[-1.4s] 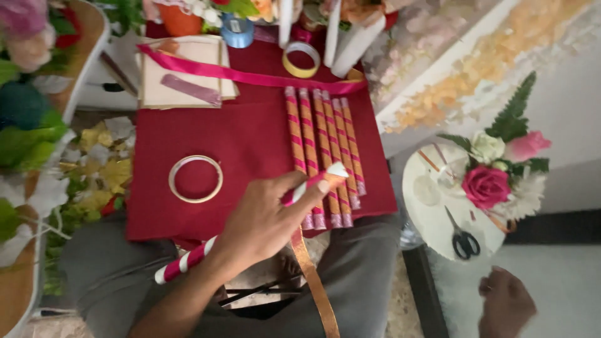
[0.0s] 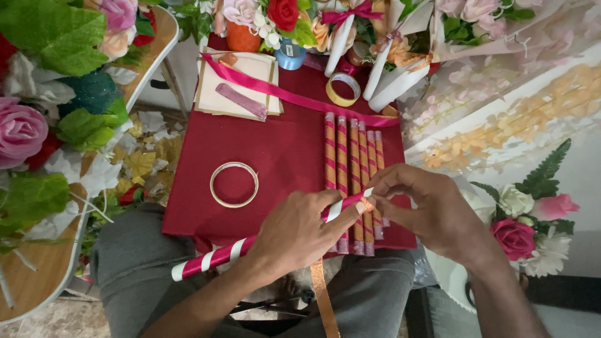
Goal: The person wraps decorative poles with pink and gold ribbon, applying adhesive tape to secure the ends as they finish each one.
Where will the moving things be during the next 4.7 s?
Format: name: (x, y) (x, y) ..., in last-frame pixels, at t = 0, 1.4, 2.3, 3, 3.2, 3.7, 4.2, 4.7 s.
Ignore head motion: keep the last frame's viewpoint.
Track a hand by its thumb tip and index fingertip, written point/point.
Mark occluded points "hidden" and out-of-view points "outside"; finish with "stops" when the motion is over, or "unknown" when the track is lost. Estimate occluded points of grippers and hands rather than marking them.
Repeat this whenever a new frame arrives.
white pole with pink ribbon spiral: (272, 234) (298, 232) (291, 223) (294, 222) (294, 222) (293, 222) (303, 221) (306, 215)
gold glitter ribbon: (317, 272) (327, 236) (337, 221) (340, 219) (342, 218) (340, 218) (355, 219) (353, 214)
left hand: (362, 211)/(343, 196) (326, 161)/(322, 201) (310, 145)/(311, 189) (313, 147)/(313, 189) (312, 147)/(313, 189) (310, 150)/(311, 189) (318, 153)/(324, 199) (329, 160)/(319, 201)
right hand: (373, 208)/(371, 200) (336, 185)/(339, 187) (322, 174)/(326, 179) (325, 171)/(326, 161) (327, 171)/(325, 158) (323, 169)/(325, 167) (332, 173)/(326, 175) (337, 169)/(330, 169)

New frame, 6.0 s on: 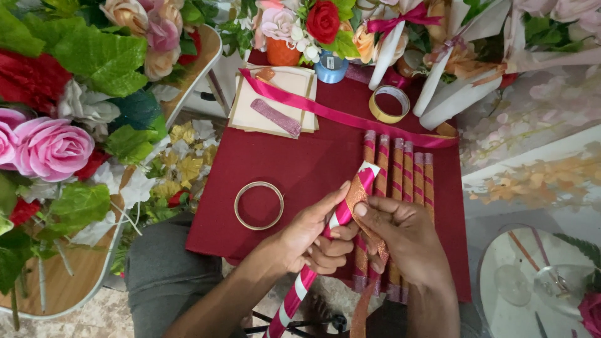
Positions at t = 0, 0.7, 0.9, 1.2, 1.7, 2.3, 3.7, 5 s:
white pole with pink ribbon spiral: (319, 253) (328, 244) (328, 243) (321, 240) (322, 245) (325, 248) (327, 235) (339, 233)
gold glitter ribbon: (380, 257) (380, 249) (380, 247) (378, 244) (380, 244) (380, 245) (376, 238) (379, 234)
left hand: (345, 184)/(331, 234) (355, 189)/(344, 238) (354, 188)/(340, 235) (342, 173)/(331, 224) (343, 180)/(333, 229) (346, 186)/(331, 235) (344, 177)/(335, 228) (358, 190)/(342, 237)
right hand: (357, 210)/(348, 212) (366, 203)/(355, 207) (363, 202)/(353, 206) (360, 202)/(357, 216) (358, 205)/(361, 218) (359, 212)/(360, 213) (361, 203)/(361, 214) (364, 206)/(355, 206)

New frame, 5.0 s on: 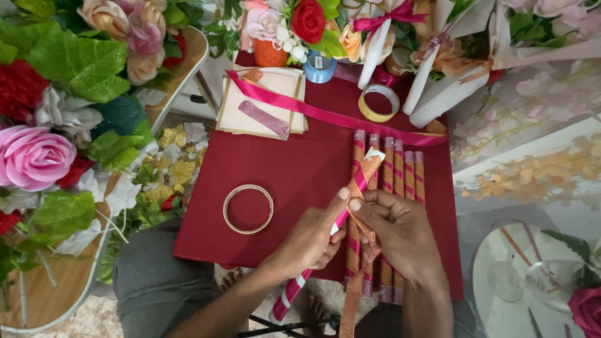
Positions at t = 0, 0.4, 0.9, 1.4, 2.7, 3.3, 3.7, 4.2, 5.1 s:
white pole with pink ribbon spiral: (328, 235) (319, 232) (320, 238) (335, 230) (327, 236) (332, 225) (325, 220) (329, 227) (341, 218)
gold glitter ribbon: (368, 235) (363, 232) (365, 235) (369, 231) (364, 233) (364, 227) (359, 224) (358, 227) (363, 222)
left hand: (346, 191)/(331, 239) (332, 176)/(320, 229) (334, 183)/(320, 234) (343, 192)/(343, 247) (339, 189)/(327, 240) (345, 192)/(334, 239) (334, 178)/(324, 229) (336, 183)/(325, 235) (343, 193)/(340, 243)
right hand: (352, 206)/(344, 207) (349, 205)/(350, 211) (347, 210)/(346, 203) (354, 208)/(349, 213) (349, 215)/(342, 216) (351, 205)/(346, 206) (349, 208)/(350, 219) (349, 211)/(355, 220) (355, 204)/(350, 206)

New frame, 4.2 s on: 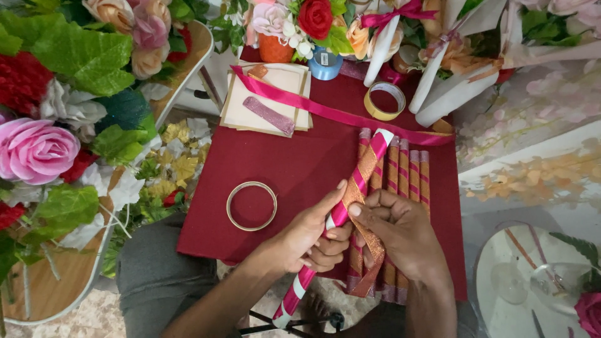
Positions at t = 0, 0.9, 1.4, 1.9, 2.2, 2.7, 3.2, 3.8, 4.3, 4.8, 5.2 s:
white pole with pink ribbon spiral: (333, 226) (345, 218) (335, 209) (337, 215) (339, 218) (350, 210) (340, 204) (340, 209) (342, 214) (353, 203) (346, 198)
gold glitter ribbon: (362, 226) (368, 221) (361, 215) (361, 216) (359, 218) (362, 214) (357, 208) (355, 207) (355, 208) (361, 201) (356, 197)
left hand: (341, 182)/(329, 234) (348, 192)/(344, 242) (340, 179)/(330, 228) (340, 176)/(332, 227) (341, 184)/(328, 232) (347, 186)/(345, 245) (344, 180)/(330, 230) (341, 182)/(328, 233) (343, 187)/(327, 237) (348, 190)/(338, 239) (341, 179)/(331, 229)
right hand: (353, 211)/(359, 219) (359, 203)/(354, 205) (356, 204)/(356, 213) (356, 206)/(357, 218) (355, 210)/(360, 207) (360, 208)/(353, 209) (356, 206)/(355, 214) (355, 208)/(360, 223) (354, 215)/(346, 208) (358, 205)/(354, 212) (356, 204)/(353, 214)

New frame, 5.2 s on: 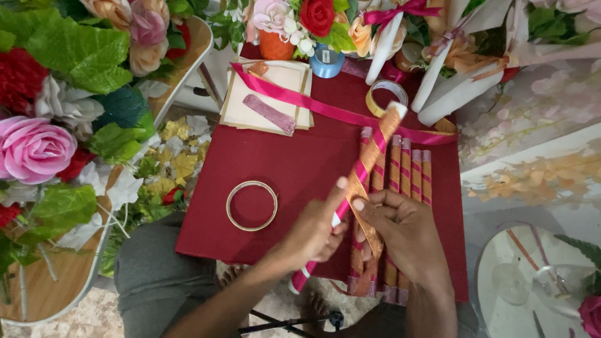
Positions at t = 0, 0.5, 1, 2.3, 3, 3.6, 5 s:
white pole with pink ribbon spiral: (347, 198) (345, 201) (350, 209) (345, 196) (351, 202) (357, 192) (362, 185)
left hand: (342, 178)/(332, 229) (339, 177)/(331, 230) (344, 188)/(329, 239) (338, 177)/(330, 228) (344, 183)/(330, 237) (349, 186)/(335, 235) (349, 185)/(343, 236)

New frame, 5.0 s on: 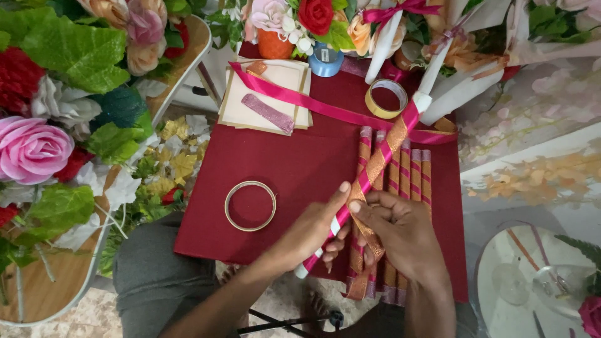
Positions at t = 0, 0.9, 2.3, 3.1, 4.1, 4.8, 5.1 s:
white pole with pink ribbon spiral: (362, 185) (347, 181) (365, 182) (359, 180) (372, 180) (361, 169) (362, 174)
gold glitter ribbon: (359, 189) (346, 186) (360, 190) (352, 190) (363, 189) (354, 184) (354, 187)
left hand: (348, 185)/(342, 237) (334, 174)/(325, 225) (348, 186)/(331, 234) (340, 181)/(325, 231) (349, 192)/(336, 239) (338, 177)/(328, 228) (339, 180)/(329, 231)

